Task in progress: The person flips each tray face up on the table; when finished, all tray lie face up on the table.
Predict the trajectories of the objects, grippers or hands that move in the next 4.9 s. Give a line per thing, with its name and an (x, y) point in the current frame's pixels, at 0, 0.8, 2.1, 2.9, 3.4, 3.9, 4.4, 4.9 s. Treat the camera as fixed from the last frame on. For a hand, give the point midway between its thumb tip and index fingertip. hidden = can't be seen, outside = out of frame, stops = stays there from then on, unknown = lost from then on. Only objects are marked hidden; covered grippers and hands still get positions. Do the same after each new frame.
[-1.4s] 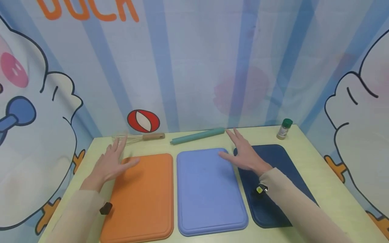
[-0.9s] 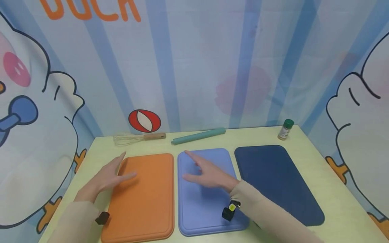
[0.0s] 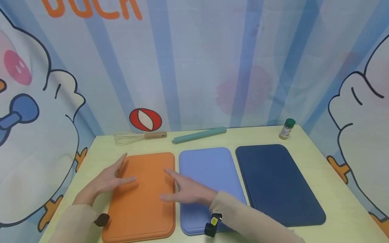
orange tray: (143, 194) (143, 194) (142, 193) (141, 190) (141, 188) (143, 185) (146, 183) (149, 182)
left hand: (137, 162) (137, 161) (132, 160) (125, 160) (125, 155) (127, 150) (130, 147) (134, 144)
right hand: (164, 176) (167, 188) unknown

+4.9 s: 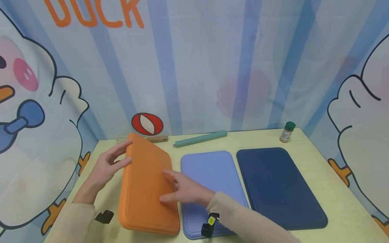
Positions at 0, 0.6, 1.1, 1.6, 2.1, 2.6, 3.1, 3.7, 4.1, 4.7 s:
orange tray: (150, 185) (154, 182) (156, 181) (159, 180) (161, 181) (163, 181) (158, 182) (153, 183) stops
left hand: (136, 147) (142, 142) (145, 140) (148, 139) (151, 141) (154, 140) (160, 140) (165, 142) (165, 142) (154, 146)
right hand: (163, 178) (151, 169) (146, 165) (142, 168) (141, 176) (146, 178) (151, 177) (155, 175) (160, 174) (166, 171)

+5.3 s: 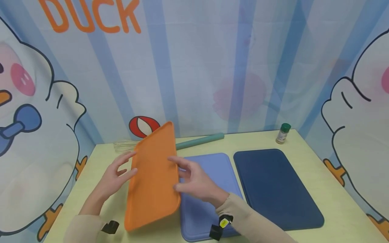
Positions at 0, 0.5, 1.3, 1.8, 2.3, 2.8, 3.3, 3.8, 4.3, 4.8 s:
orange tray: (154, 177) (153, 172) (152, 170) (152, 171) (150, 174) (147, 177) (144, 180) (142, 185) (142, 190) (142, 193)
left hand: (141, 157) (138, 165) (132, 164) (130, 164) (128, 165) (126, 168) (123, 172) (122, 176) (122, 180) (124, 182)
right hand: (173, 167) (176, 164) (179, 164) (181, 165) (179, 169) (175, 174) (173, 178) (171, 184) (171, 192) (174, 198)

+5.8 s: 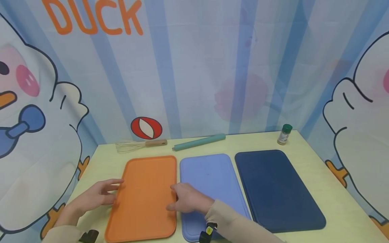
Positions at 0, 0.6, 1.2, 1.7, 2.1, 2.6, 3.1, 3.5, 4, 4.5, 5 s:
left hand: (128, 185) (128, 179) (153, 173) (171, 174) (181, 175) (190, 174) (193, 174) stops
right hand: (170, 192) (174, 184) (198, 172) (209, 169) (218, 170) (225, 176) (226, 180) (228, 184) stops

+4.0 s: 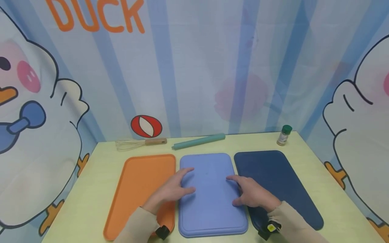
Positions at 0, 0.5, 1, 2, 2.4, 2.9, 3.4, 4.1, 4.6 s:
light periwinkle blue tray: (211, 192) (211, 192) (211, 192) (208, 188) (208, 186) (207, 185) (207, 183) stops
left hand: (195, 174) (194, 172) (194, 172) (187, 165) (184, 161) (184, 158) (185, 155) (186, 151) (187, 149)
right hand: (226, 185) (227, 186) (227, 185) (227, 184) (227, 184) (225, 184) (224, 183) (210, 171) (197, 170)

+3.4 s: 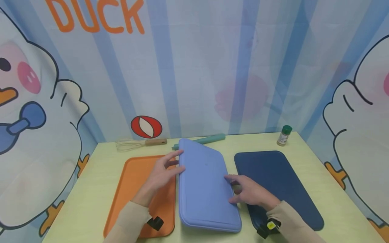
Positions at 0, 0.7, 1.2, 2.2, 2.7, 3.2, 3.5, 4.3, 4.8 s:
left hand: (185, 155) (186, 151) (187, 149) (192, 147) (195, 146) (197, 144) (198, 143) (203, 143) (205, 143)
right hand: (224, 184) (210, 171) (197, 171) (188, 176) (190, 175) (191, 173) (193, 171) (198, 168) (202, 168)

